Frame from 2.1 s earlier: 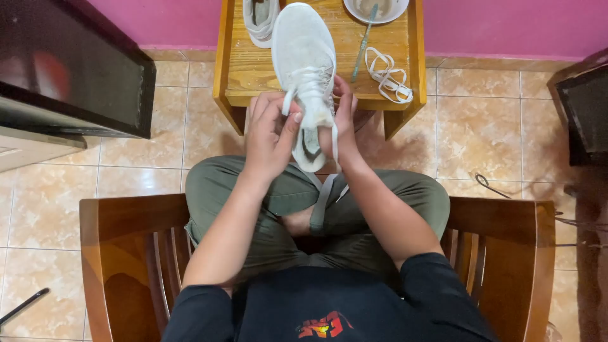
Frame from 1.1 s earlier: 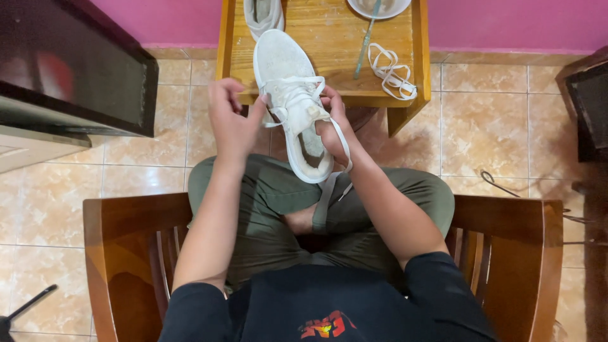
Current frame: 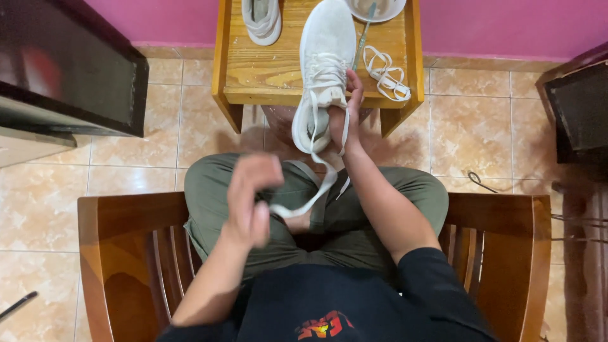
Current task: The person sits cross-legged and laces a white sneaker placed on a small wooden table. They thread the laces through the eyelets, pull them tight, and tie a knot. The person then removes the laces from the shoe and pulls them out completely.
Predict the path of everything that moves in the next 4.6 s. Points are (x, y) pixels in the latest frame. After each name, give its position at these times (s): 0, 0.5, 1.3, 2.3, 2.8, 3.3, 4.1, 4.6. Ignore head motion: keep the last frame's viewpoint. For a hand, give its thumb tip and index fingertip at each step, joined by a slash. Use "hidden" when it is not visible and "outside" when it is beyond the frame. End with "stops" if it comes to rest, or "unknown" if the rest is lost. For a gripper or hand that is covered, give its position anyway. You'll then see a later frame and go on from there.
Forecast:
white sneaker: (325, 76) (306, 87) (297, 69) (303, 52) (303, 52) (303, 52) (303, 52) (307, 70)
white shoelace: (318, 119) (305, 93) (303, 75) (303, 66) (340, 52) (297, 62) (341, 58) (306, 75)
left hand: (259, 212)/(284, 178) (288, 107)/(289, 96) (302, 97)/(289, 70) (274, 50)/(290, 57) (348, 5)/(341, 22) (365, 57)/(371, 61) (346, 44)/outside (293, 102)/(285, 79)
right hand: (328, 102)/(351, 70) (315, 105)/(327, 81) (326, 82)/(317, 69) (361, 50)/(347, 48) (333, 67)/(328, 64) (246, 96)/(228, 77) (296, 84)/(291, 55) (325, 79)/(319, 55)

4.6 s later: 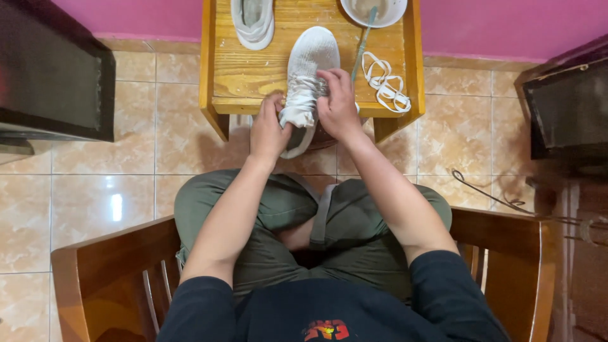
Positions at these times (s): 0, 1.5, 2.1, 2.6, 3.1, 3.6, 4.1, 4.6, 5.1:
white sneaker: (307, 89) (298, 93) (299, 94) (300, 95) (303, 88) (297, 91) (295, 93) (335, 122) (338, 121)
white shoelace: (304, 92) (297, 98) (300, 100) (302, 98) (303, 92) (295, 94) (322, 101) (346, 112) (350, 120)
left hand: (289, 119)/(281, 96) (289, 114)/(276, 115) (291, 124)/(279, 107) (286, 118)/(279, 100) (322, 140)/(312, 143) (309, 114)/(300, 125) (292, 113)/(286, 125) (323, 143)/(321, 161) (331, 147)/(311, 166)
right hand: (325, 97)/(318, 71) (306, 129)/(315, 111) (308, 124)/(319, 94) (322, 113)/(317, 88) (315, 113)/(320, 91) (302, 125)/(312, 96) (370, 110)/(358, 112) (375, 100)/(372, 91) (368, 105)/(359, 90)

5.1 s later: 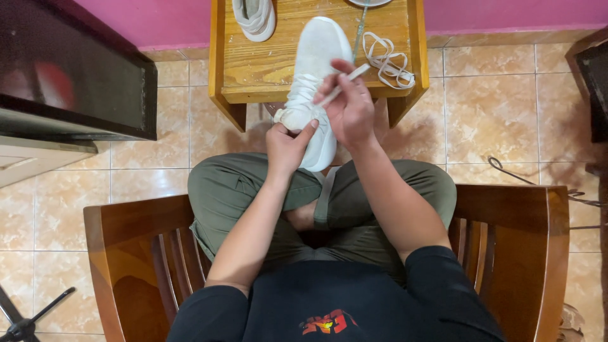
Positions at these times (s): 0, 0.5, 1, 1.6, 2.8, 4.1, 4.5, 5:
white sneaker: (313, 93) (292, 67) (293, 70) (293, 73) (282, 72) (250, 77) (277, 92) (286, 105)
white shoelace: (328, 92) (300, 80) (300, 80) (303, 81) (285, 79) (314, 117) (276, 112) (289, 117)
left hand: (316, 122)/(297, 141) (301, 104)/(294, 117) (301, 102)/(301, 119) (298, 101)/(295, 129) (293, 104)/(293, 124) (261, 107)/(271, 124) (294, 136)/(301, 144) (297, 152)/(309, 156)
right hand: (343, 76)/(333, 62) (304, 108)/(303, 93) (304, 100)/(307, 94) (313, 96)/(320, 94) (299, 103)/(289, 97) (421, 134)/(449, 114) (295, 147)/(293, 130) (317, 136)/(310, 132)

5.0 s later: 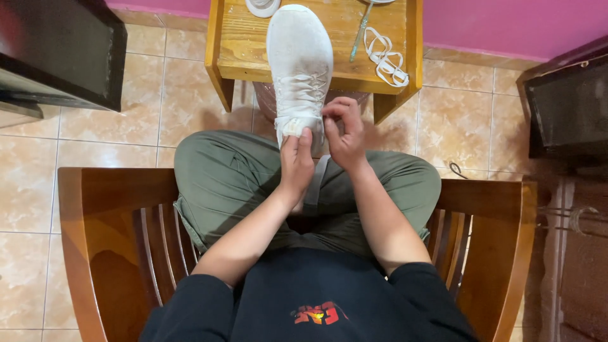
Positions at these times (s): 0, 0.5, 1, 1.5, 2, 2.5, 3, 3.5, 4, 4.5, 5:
white sneaker: (299, 81) (278, 82) (304, 78) (337, 90) (353, 87) (365, 82) (313, 112) (302, 114) stops
white shoelace: (304, 93) (285, 91) (303, 94) (303, 94) (322, 115) (315, 106) (295, 102) (292, 113) stops
left hand: (306, 130)/(314, 137) (282, 117)/(301, 127) (318, 125)/(326, 126) (304, 144)/(298, 124) (277, 156)/(277, 154) (226, 136)/(239, 144) (243, 73)/(237, 63) (294, 126)/(291, 118) (296, 127)/(292, 122) (293, 125)/(288, 122) (292, 124)/(286, 124)
right hand: (329, 116)/(323, 111) (315, 127)/(317, 131) (302, 147)/(336, 90) (345, 153)/(358, 107) (360, 121)/(359, 104) (371, 108)/(365, 104) (331, 139)/(324, 123) (317, 140)/(315, 122) (314, 142)/(311, 124) (310, 140)/(309, 120) (316, 132)/(315, 112)

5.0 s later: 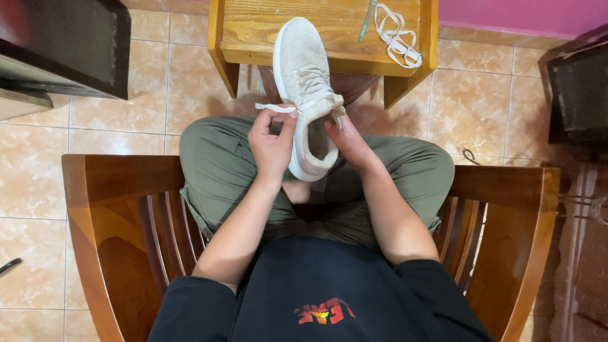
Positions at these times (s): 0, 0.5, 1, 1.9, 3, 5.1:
white sneaker: (307, 99) (313, 90) (319, 85) (342, 76) (305, 109) (318, 24)
white shoelace: (297, 99) (303, 92) (311, 85) (330, 107) (305, 105) (316, 8)
left hand: (297, 110)/(291, 111) (315, 118)/(297, 110) (304, 103)/(298, 99) (320, 217)/(314, 203) (302, 138)/(296, 143) unknown
right hand: (322, 118)/(321, 97) (321, 116)/(335, 88) (322, 106)/(342, 80) (343, 91)/(368, 79) (316, 118)/(324, 103) outside

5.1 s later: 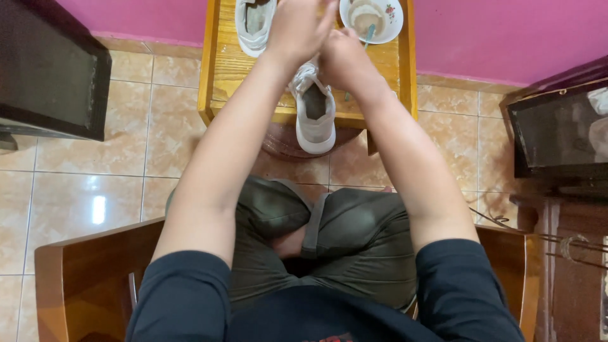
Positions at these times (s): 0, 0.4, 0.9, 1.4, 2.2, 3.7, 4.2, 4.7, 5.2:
white shoelace: (306, 74) (312, 74) (319, 65) (322, 59) (321, 63) (314, 80) (319, 86) (313, 93) (313, 108)
right hand: (327, 64)/(317, 58) (324, 76)/(319, 74) (320, 60)/(324, 61) (321, 59)/(321, 49) (327, 54)/(336, 52) (346, 90)/(348, 93) (322, 105)/(335, 94) (333, 120)/(335, 102) (334, 114)/(335, 117)

